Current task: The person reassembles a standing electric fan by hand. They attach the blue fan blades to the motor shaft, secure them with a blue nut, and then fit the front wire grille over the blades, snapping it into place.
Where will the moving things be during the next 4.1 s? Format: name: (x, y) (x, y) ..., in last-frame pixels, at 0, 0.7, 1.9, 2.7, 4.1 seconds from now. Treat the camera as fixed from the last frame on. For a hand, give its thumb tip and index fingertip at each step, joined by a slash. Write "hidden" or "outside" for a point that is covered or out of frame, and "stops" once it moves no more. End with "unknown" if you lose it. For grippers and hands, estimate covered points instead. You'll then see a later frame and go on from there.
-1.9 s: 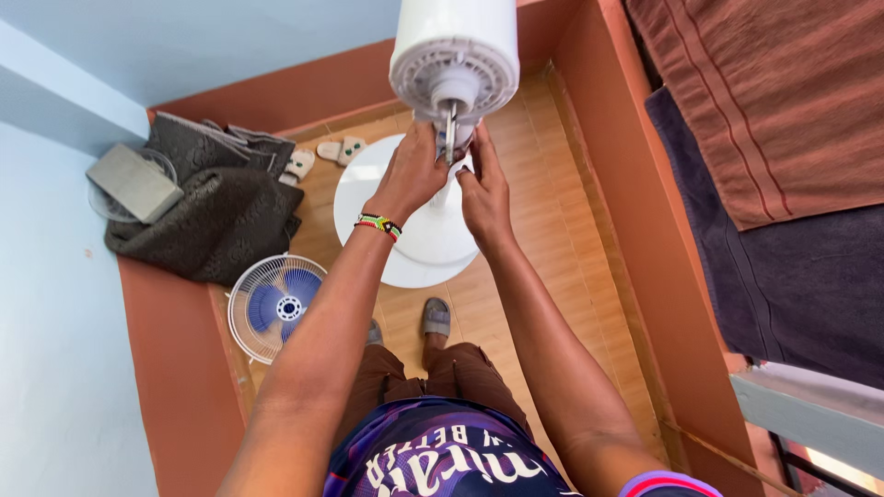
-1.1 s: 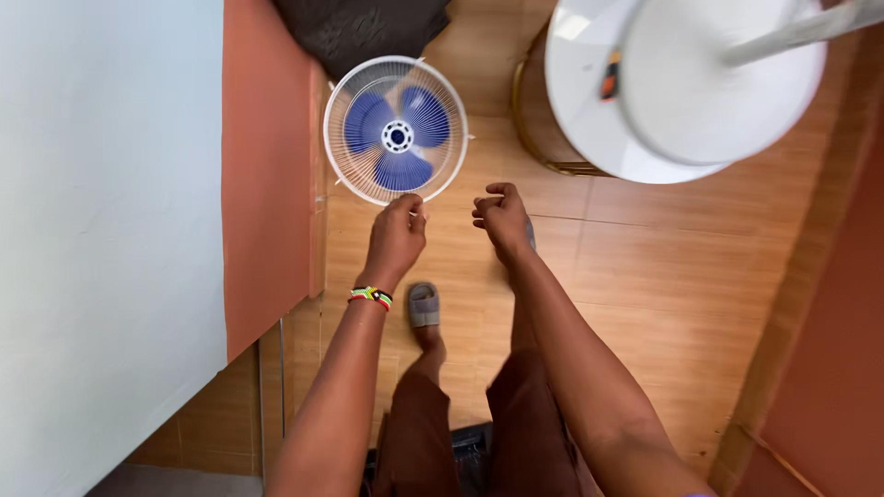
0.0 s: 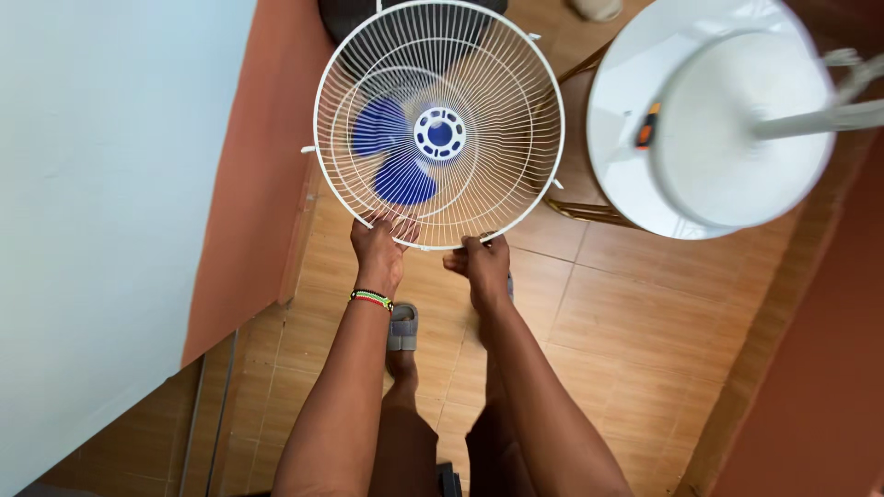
left hand: (390, 221)/(380, 200) (557, 420)/(541, 378) outside outside outside
right hand: (469, 237)/(469, 231) (816, 455)/outside unknown

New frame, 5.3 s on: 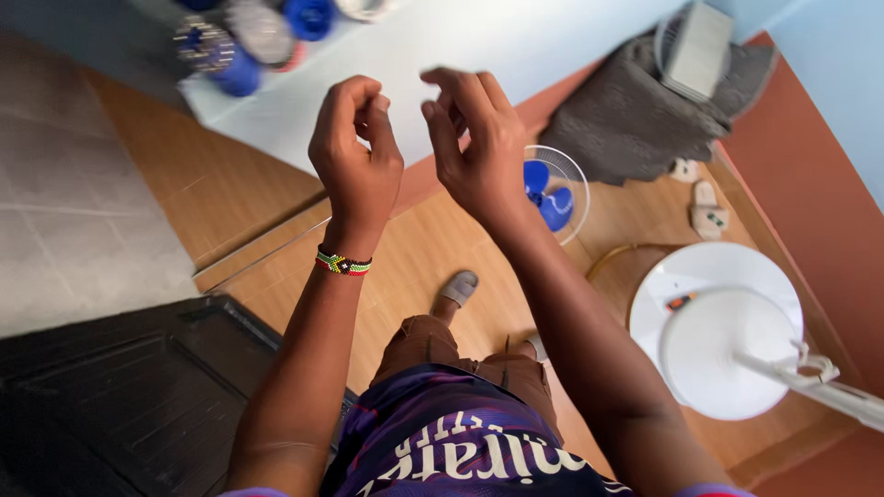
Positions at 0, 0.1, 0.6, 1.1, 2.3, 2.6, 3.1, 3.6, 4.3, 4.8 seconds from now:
blue blade nut: (309, 15) (309, 15) (382, 47) outside outside outside outside outside outside outside
left hand: (378, 97)/(376, 89) (340, 92)/(332, 72) (381, 110)/(352, 63) (804, 280)/(828, 274) outside outside outside outside outside (876, 379)/outside
right hand: (434, 106)/(431, 79) (379, 81)/(368, 39) (404, 77)/(400, 59) (819, 304)/(874, 305) outside outside outside outside outside outside

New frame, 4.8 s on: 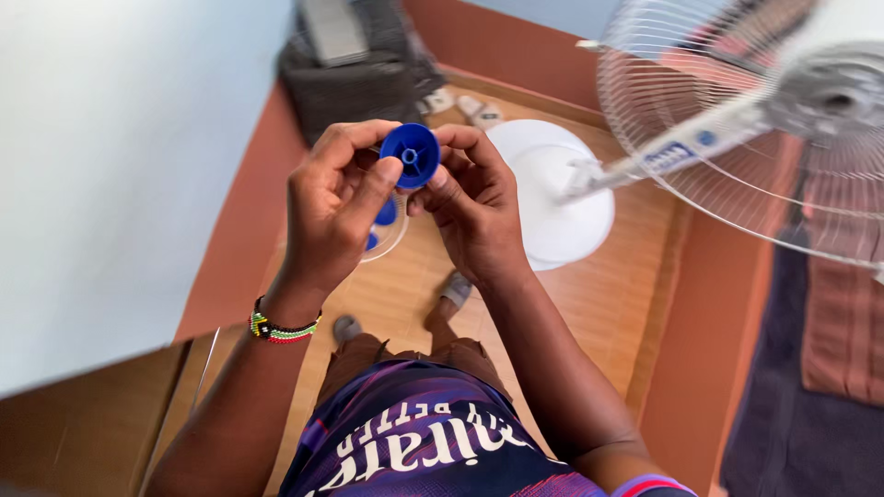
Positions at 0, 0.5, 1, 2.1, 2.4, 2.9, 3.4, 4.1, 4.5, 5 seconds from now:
white wire rear fan grille: (808, 104) (808, 104) (808, 104) (808, 104) (808, 104) (852, 198) (852, 198) (859, 208) (870, 206) (866, 198)
blue blade nut: (410, 156) (36, 236) outside hidden hidden hidden hidden hidden hidden hidden
white plastic locking ring: outside outside outside (568, 231) (719, 258) (712, 225) (721, 229) (705, 226) (713, 236) (714, 235)
left hand: (388, 166)/(392, 138) (19, 252)/(21, 239) outside (560, 241)/(565, 237) (789, 264)/(815, 238) (782, 191)/(847, 159) (787, 185)/(856, 158) (796, 190)/(858, 171) (792, 196)/(869, 178) (782, 193)/(869, 174)
right hand: (431, 166)/(427, 136) (55, 231)/(46, 208) outside (539, 251)/(589, 236) (709, 262)/(789, 268) (712, 229)/(800, 237) (713, 234)/(809, 258) (715, 253)/(809, 225) (761, 287)/(829, 216) (774, 296)/(817, 211)

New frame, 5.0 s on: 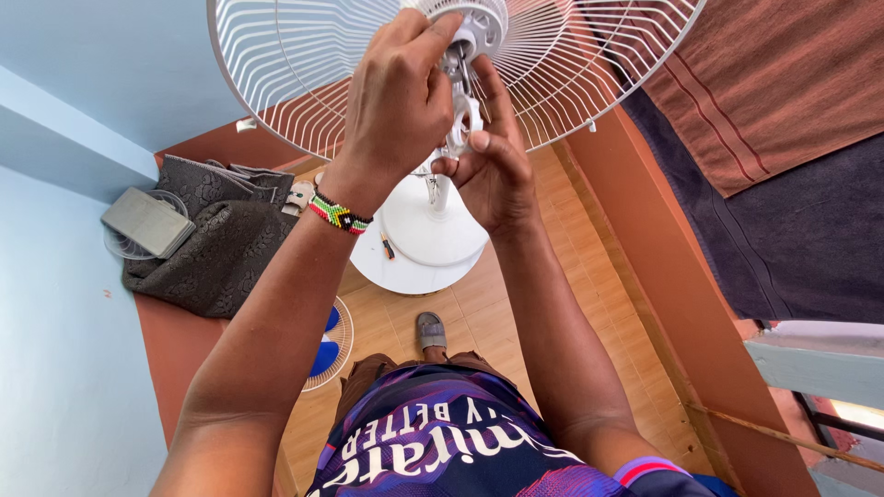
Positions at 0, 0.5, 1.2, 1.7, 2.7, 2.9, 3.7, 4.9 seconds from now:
white plastic locking ring: (464, 123) (464, 129) (458, 109) (470, 117) (456, 38) stops
left hand: (431, 68)/(454, 14) (430, 76)/(449, 26) (419, 39)/outside (421, 31)/(441, 4) (417, 40)/(447, 10) (417, 41)/(445, 5) (426, 59)/(445, 4) (431, 59)/(447, 10)
right hand: (475, 139)/(480, 56) (466, 147)/(488, 59) (460, 128)/(479, 37) (448, 139)/(485, 87) (444, 60)/(454, 35) (442, 59)/(455, 33) (442, 81)/(465, 62) (482, 53)/(472, 22)

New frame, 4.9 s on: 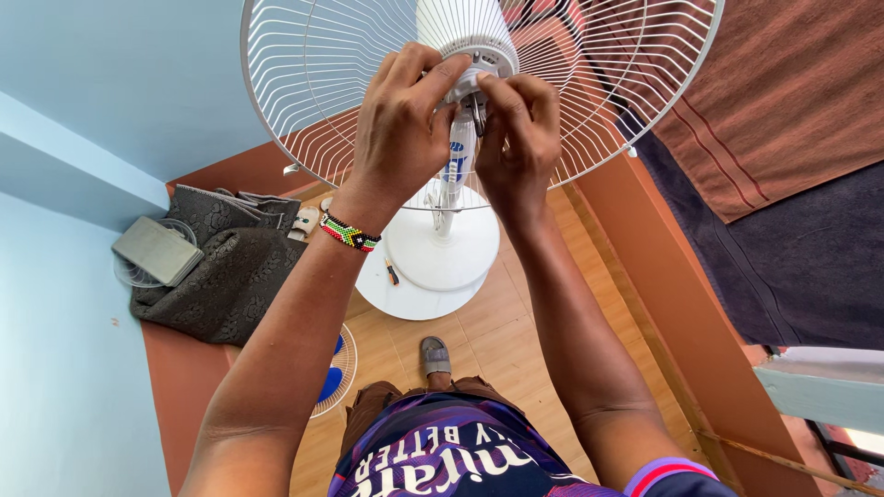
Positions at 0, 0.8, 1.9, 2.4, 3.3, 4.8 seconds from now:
left hand: (448, 104)/(465, 62) (436, 101)/(468, 63) (448, 94)/(469, 58) (441, 100)/(476, 61) (465, 92)/(473, 63) (454, 102)/(469, 62)
right hand: (498, 98)/(488, 72) (469, 115)/(468, 76) (459, 117)/(503, 98) (478, 108)/(473, 81) (471, 126)/(495, 88) (462, 100)/(503, 88)

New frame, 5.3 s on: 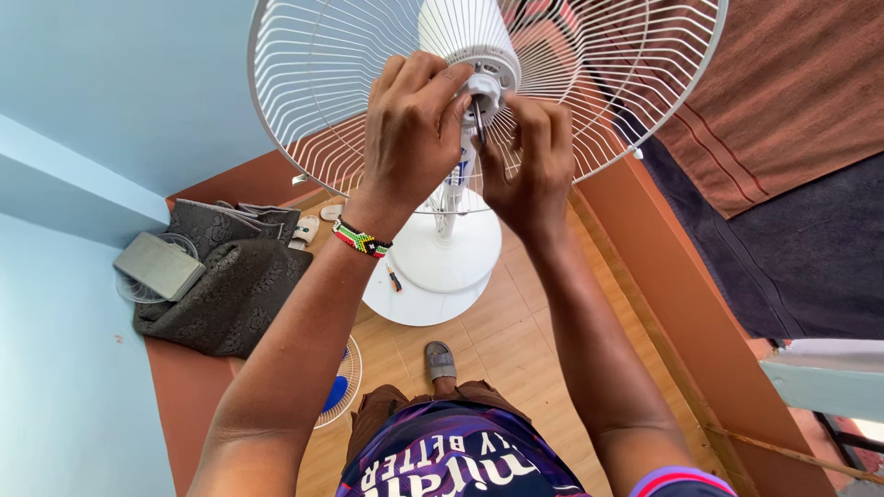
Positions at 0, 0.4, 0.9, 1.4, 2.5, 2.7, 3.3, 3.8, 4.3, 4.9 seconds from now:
left hand: (463, 96)/(467, 73) (446, 95)/(463, 70) (442, 95)/(461, 70) (440, 93)/(456, 65) (438, 103)/(452, 67) (436, 112)/(451, 68) (441, 94)/(474, 120) (463, 79)/(468, 120) (469, 77)/(468, 131) (485, 86)/(479, 120)
right hand: (480, 136)/(505, 107) (475, 154)/(492, 105) (505, 123)/(487, 93) (471, 151)/(475, 122) (509, 128)/(497, 103) (498, 108)/(477, 82) (492, 128)/(491, 97) (502, 110)/(501, 93) (506, 102)/(503, 97) (505, 124)/(498, 113)

